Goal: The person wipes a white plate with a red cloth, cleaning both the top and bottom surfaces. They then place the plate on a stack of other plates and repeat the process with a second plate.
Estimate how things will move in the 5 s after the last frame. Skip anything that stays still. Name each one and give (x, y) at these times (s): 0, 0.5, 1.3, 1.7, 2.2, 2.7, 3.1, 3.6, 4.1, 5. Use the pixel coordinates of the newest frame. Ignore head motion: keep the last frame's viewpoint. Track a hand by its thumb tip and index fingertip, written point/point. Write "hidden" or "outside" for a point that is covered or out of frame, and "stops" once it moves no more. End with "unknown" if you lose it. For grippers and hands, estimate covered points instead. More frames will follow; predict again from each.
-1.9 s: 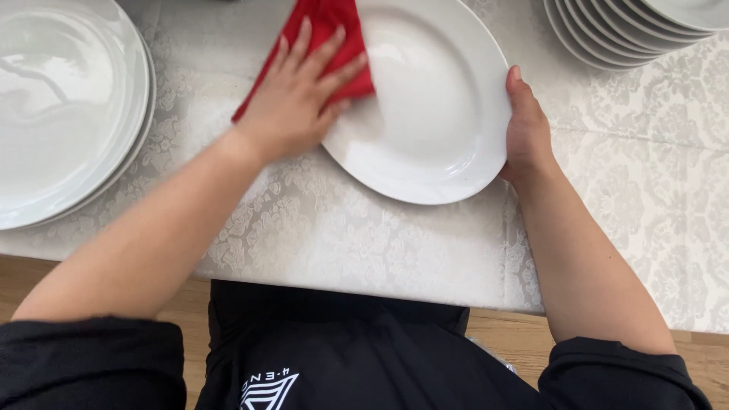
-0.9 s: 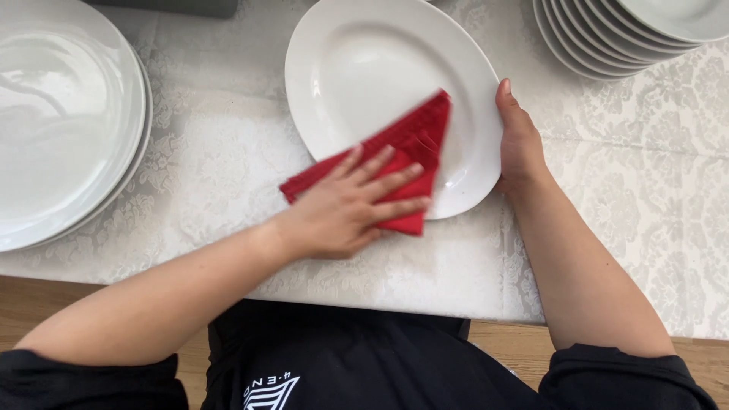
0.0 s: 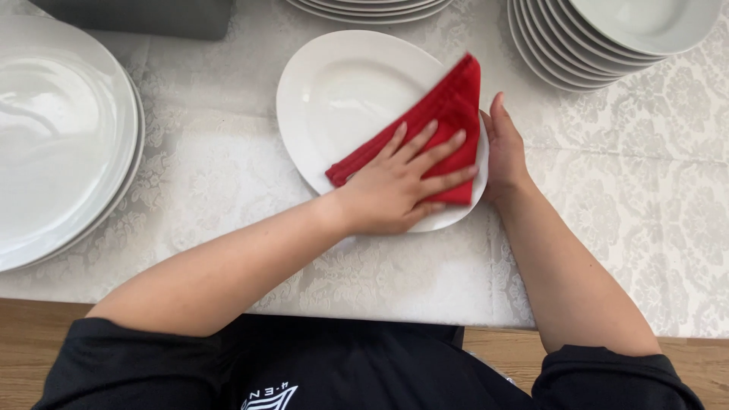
red cloth: (427, 139) (314, 145) (403, 167) (311, 139) (388, 95) (326, 153) (324, 55) (449, 116) (337, 146) (289, 77)
left hand: (447, 207)/(477, 167) (340, 199)/(361, 162) (416, 230)/(445, 199) (338, 202)/(356, 168) (428, 146)/(444, 109) (352, 210)/(373, 170) (361, 84)/(371, 43) (467, 177)/(498, 140) (358, 206)/(384, 168) (327, 107)/(331, 65)
right hand: (496, 94)/(440, 104) (473, 101)/(444, 113) (475, 99)/(436, 111) (479, 99)/(440, 113) (488, 99)/(448, 106) (484, 101)/(456, 107) (479, 103)/(445, 108) (529, 95)/(457, 88) (480, 98)/(456, 104) (471, 100)/(445, 110)

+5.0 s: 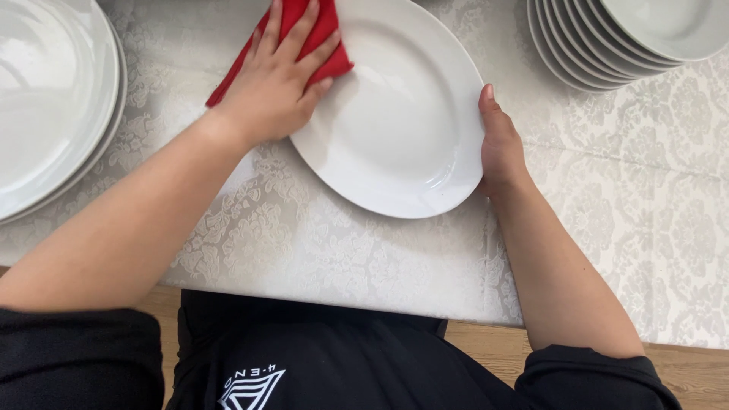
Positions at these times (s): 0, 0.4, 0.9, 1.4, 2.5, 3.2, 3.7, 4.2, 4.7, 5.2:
red cloth: (294, 43) (373, 41) (420, 164) (312, 53) (326, 50) (338, 156) (365, 60) (360, 166) (347, 58) (377, 161)
left hand: (333, 81)/(340, 36) (423, 79)/(433, 30) (426, 229)/(461, 199) (350, 97)/(366, 61) (362, 96)/(380, 60) (357, 219)/(388, 188) (401, 109)/(422, 74) (373, 235)/(403, 203) (386, 102)/(404, 66) (389, 227)/(421, 196)
right hand: (488, 87)/(455, 97) (494, 88)/(452, 95) (514, 87)/(453, 86) (489, 93)/(458, 96) (487, 95)/(458, 102) (490, 92)/(456, 97) (488, 97)/(454, 101) (488, 93)/(455, 103) stops

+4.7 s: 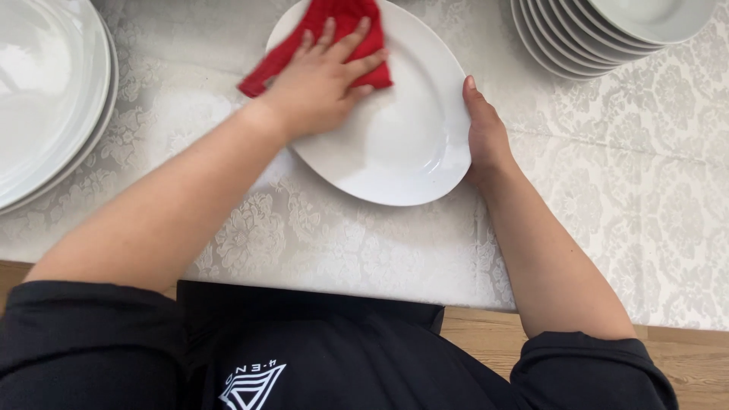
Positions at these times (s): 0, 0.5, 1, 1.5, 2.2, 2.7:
red cloth: (333, 48) (365, 148) (312, 50) (389, 115) (354, 127) (350, 130)
left hand: (372, 91)/(389, 55) (378, 212)/(409, 182) (345, 108)/(365, 77) (393, 184)/(429, 158) (355, 197)/(392, 168) (352, 196)/(389, 168)
right hand: (467, 80)/(436, 86) (469, 76)/(436, 86) (467, 71)/(438, 86) (460, 70)/(429, 90) (460, 65)/(430, 92) (451, 72)/(428, 86)

